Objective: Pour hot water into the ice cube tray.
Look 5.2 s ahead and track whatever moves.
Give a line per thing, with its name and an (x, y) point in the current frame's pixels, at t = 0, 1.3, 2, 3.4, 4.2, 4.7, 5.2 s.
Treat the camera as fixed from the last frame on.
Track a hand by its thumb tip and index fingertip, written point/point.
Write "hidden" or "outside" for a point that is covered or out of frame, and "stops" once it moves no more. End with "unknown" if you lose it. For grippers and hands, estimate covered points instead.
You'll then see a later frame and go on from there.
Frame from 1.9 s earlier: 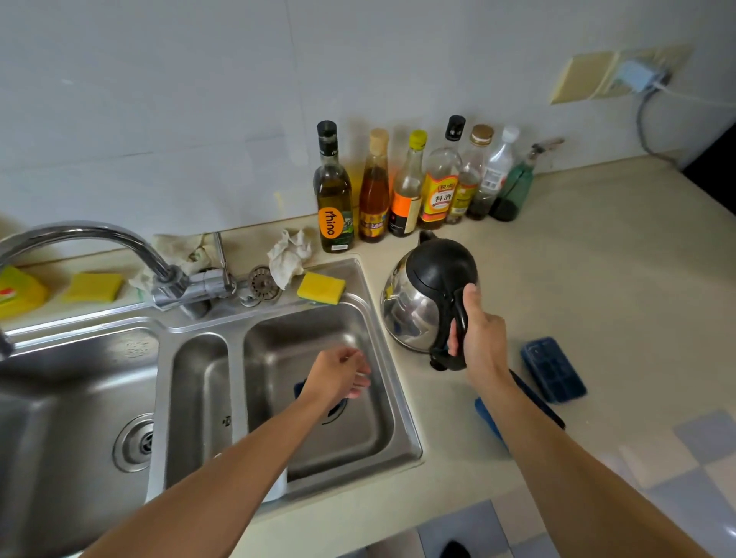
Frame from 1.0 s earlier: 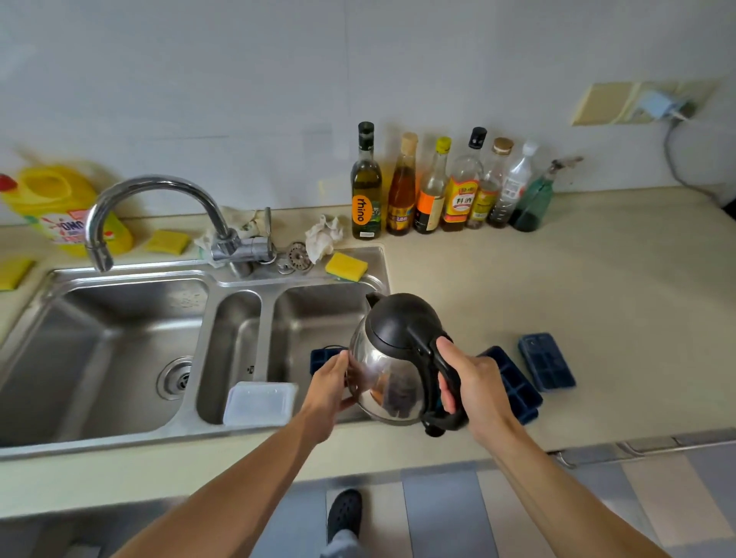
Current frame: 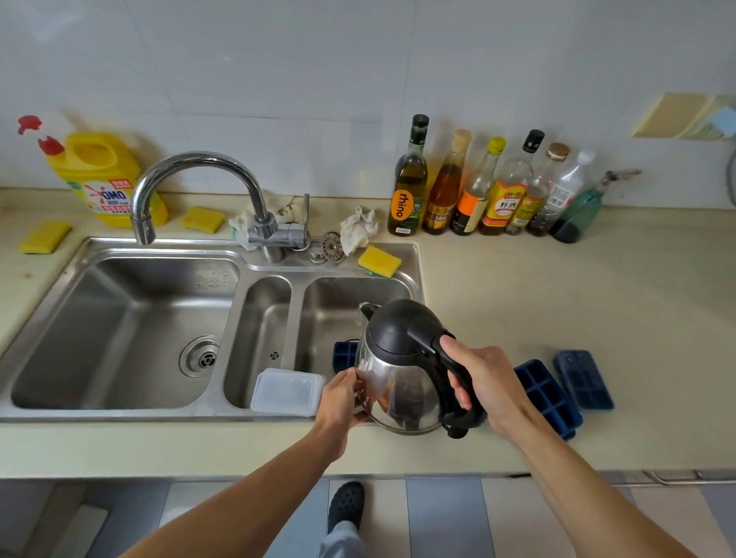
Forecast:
steel kettle with black lid and handle: (409, 367) (411, 373) (414, 376) (424, 365) (402, 371) (435, 335) (469, 286)
left hand: (357, 380)/(373, 385) (357, 387)/(371, 389) (361, 389)/(374, 390) (368, 374)/(384, 374) (348, 385)/(360, 388) (380, 317)/(388, 325) (439, 266)/(448, 261)
right hand: (439, 339)/(448, 381) (440, 345)/(447, 385) (447, 349)/(458, 392) (457, 335)/(463, 376) (430, 341)/(442, 383) (482, 316)/(471, 359) (505, 270)/(490, 299)

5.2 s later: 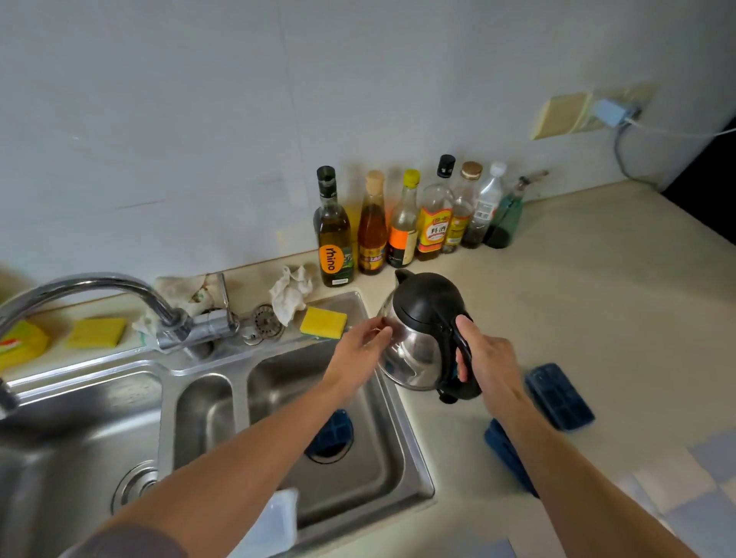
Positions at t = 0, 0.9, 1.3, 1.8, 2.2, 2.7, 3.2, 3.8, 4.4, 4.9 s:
steel kettle with black lid and handle: (424, 333) (434, 303) stops
dark blue ice cube tray: (331, 433) (331, 433) (331, 433) (331, 433) (331, 433) (331, 433) (331, 433) (327, 430) (326, 429) (315, 399)
clear plastic tray lid: (267, 525) (267, 525) (267, 525) (263, 519) (264, 475) (324, 428) (327, 432) (329, 431) (328, 429) (317, 397)
left hand: (389, 329)/(397, 321) (258, 419)/(268, 437) (210, 546)/outside (206, 534)/(216, 551) (223, 471)/(222, 479) (292, 433)/(293, 426) (299, 430)/(300, 426) (300, 433)/(303, 434) (305, 417)/(299, 430) (287, 355)/(294, 386)
right hand: (459, 320)/(453, 358) (354, 392)/(362, 400) (301, 520)/(317, 530) (289, 517)/(306, 532) (296, 465)/(306, 475) (349, 421)/(348, 422) (344, 427)/(346, 420) (348, 423)/(339, 420) (342, 426)/(341, 425) (329, 379)/(342, 392)

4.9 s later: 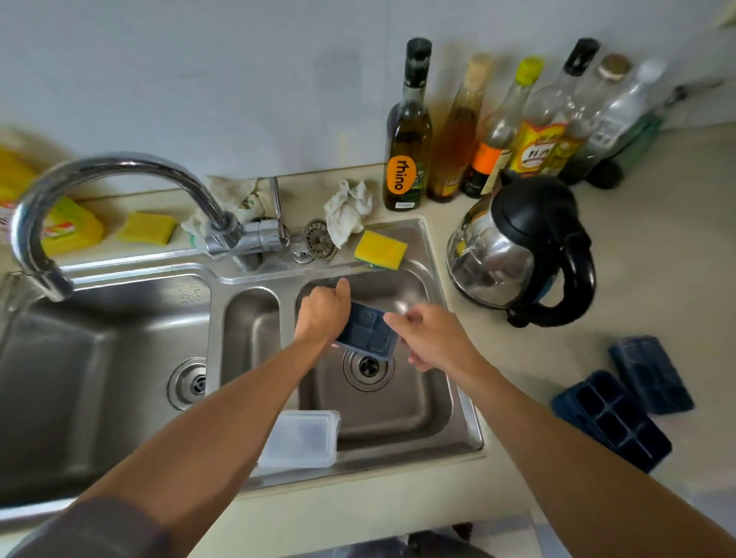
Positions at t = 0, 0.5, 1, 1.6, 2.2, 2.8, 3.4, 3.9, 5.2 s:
dark blue ice cube tray: (367, 331) (413, 313) (437, 267) (417, 279) (380, 234) (384, 196) (361, 182) (375, 252) (704, 372)
clear plastic tray lid: (367, 329) (410, 309) (430, 262) (412, 274) (378, 230) (383, 193) (361, 179) (376, 249) (704, 367)
left hand: (340, 280)/(344, 314) (397, 245)/(392, 273) (419, 205)/(403, 252) (391, 192)/(389, 227) (383, 126)/(356, 158) (400, 90)/(360, 110) (343, 148)/(330, 163) (366, 233)/(357, 269) (709, 373)/(700, 381)
right hand: (386, 313)/(398, 330) (425, 267)/(424, 276) (460, 223)/(450, 264) (417, 175)/(421, 242) (390, 132)/(382, 189) (365, 239)/(355, 202) (358, 218)/(350, 207) (403, 204)/(397, 223) (734, 368)/(727, 370)

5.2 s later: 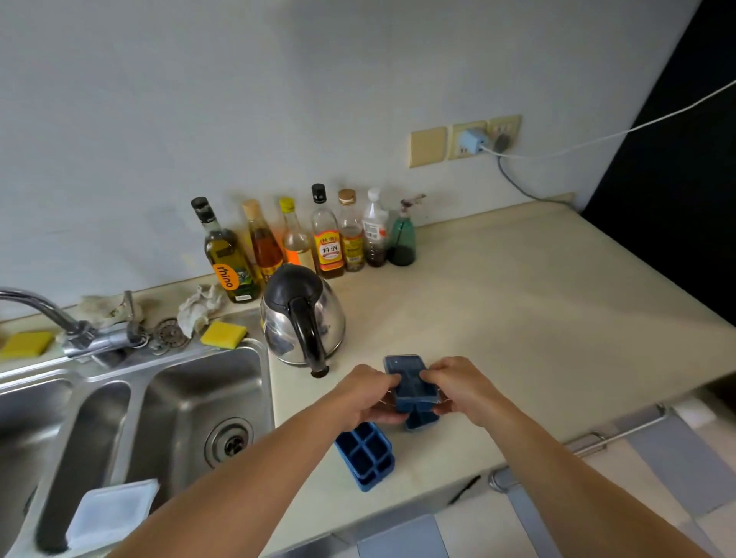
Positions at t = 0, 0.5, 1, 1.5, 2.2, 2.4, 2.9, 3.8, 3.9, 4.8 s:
steel kettle with black lid and handle: (301, 315) (301, 315) (301, 315) (301, 315) (301, 315) (301, 315) (301, 315) (301, 315) (301, 315) (290, 334)
dark blue ice cube tray: (365, 452) (365, 452) (365, 452) (358, 437) (209, 415) (202, 421) (219, 434) (214, 441) stops
left hand: (399, 381)/(402, 390) (396, 397)/(400, 394) (358, 368)/(363, 370) (328, 409)/(333, 413) (179, 420)/(189, 417) (172, 428)/(182, 425) (196, 436)/(200, 438) (212, 401)/(218, 407) (215, 396)/(222, 402) (225, 404)/(231, 409)
right hand: (423, 376)/(423, 379) (437, 392)/(425, 379) (402, 378)/(402, 380) (387, 429)/(390, 438) (225, 400)/(227, 398) (219, 410)/(220, 416) (237, 431)/(224, 424) (258, 321)/(265, 322) (285, 301)/(296, 303) (290, 318)/(283, 354)

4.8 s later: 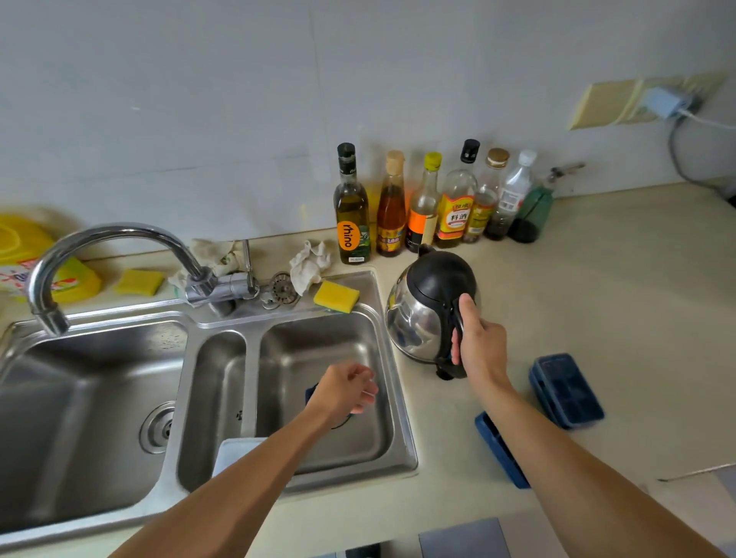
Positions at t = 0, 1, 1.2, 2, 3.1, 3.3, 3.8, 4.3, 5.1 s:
steel kettle with black lid and handle: (434, 309) (397, 413) (383, 424) (367, 431) (372, 433) (373, 434) (377, 436) (384, 433) (395, 435)
left hand: (364, 375)/(372, 382) (342, 421)/(357, 428) (321, 434)/(340, 438) (309, 449)/(328, 450) (312, 450)/(332, 452) (312, 452)/(333, 454) (315, 453)/(337, 456) (327, 449)/(346, 452) (334, 447)/(353, 452)
right hand: (462, 297)/(451, 336) (430, 408)/(440, 465) (409, 415)/(416, 471) (371, 415)/(385, 472) (377, 418)/(390, 473) (379, 419)/(392, 473) (384, 419)/(396, 478) (395, 415)/(406, 476) (406, 418)/(418, 483)

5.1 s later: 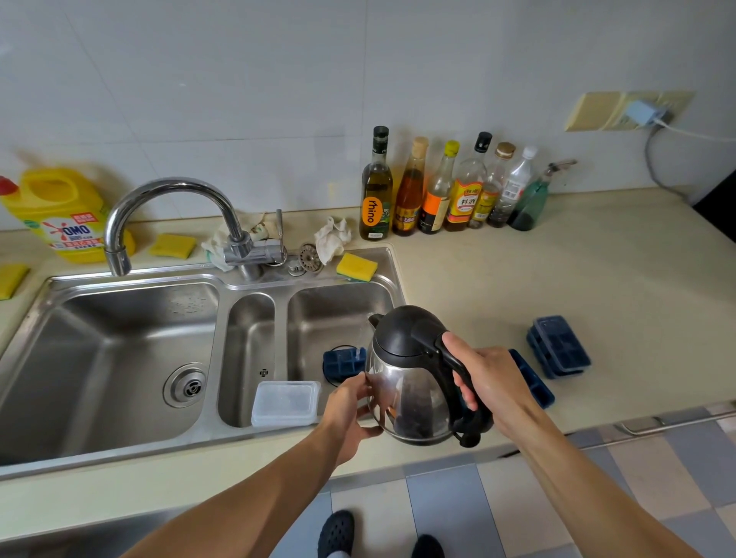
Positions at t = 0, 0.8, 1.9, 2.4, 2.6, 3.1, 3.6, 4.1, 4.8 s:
steel kettle with black lid and handle: (417, 374) (420, 373) (437, 305) (458, 264) (461, 259) (471, 254) stops
clear plastic tray lid: (286, 404) (286, 404) (286, 404) (286, 404) (286, 404) (286, 404) (291, 404) (324, 367) (345, 364)
left hand: (368, 380)/(383, 385) (370, 379)/(383, 385) (400, 298)/(402, 294) (442, 260)/(436, 254) (451, 257)/(445, 251) (330, 317)/(333, 326) (261, 388)/(260, 389) (295, 358)/(295, 352) (323, 357)/(325, 357)
right hand: (444, 334)/(454, 382) (447, 334)/(457, 380) (476, 278)/(465, 317) (500, 241)/(498, 269) (507, 231)/(518, 245) (388, 306)/(406, 318) (314, 395)/(327, 400) (345, 356)/(351, 363) (363, 361)/(355, 358)

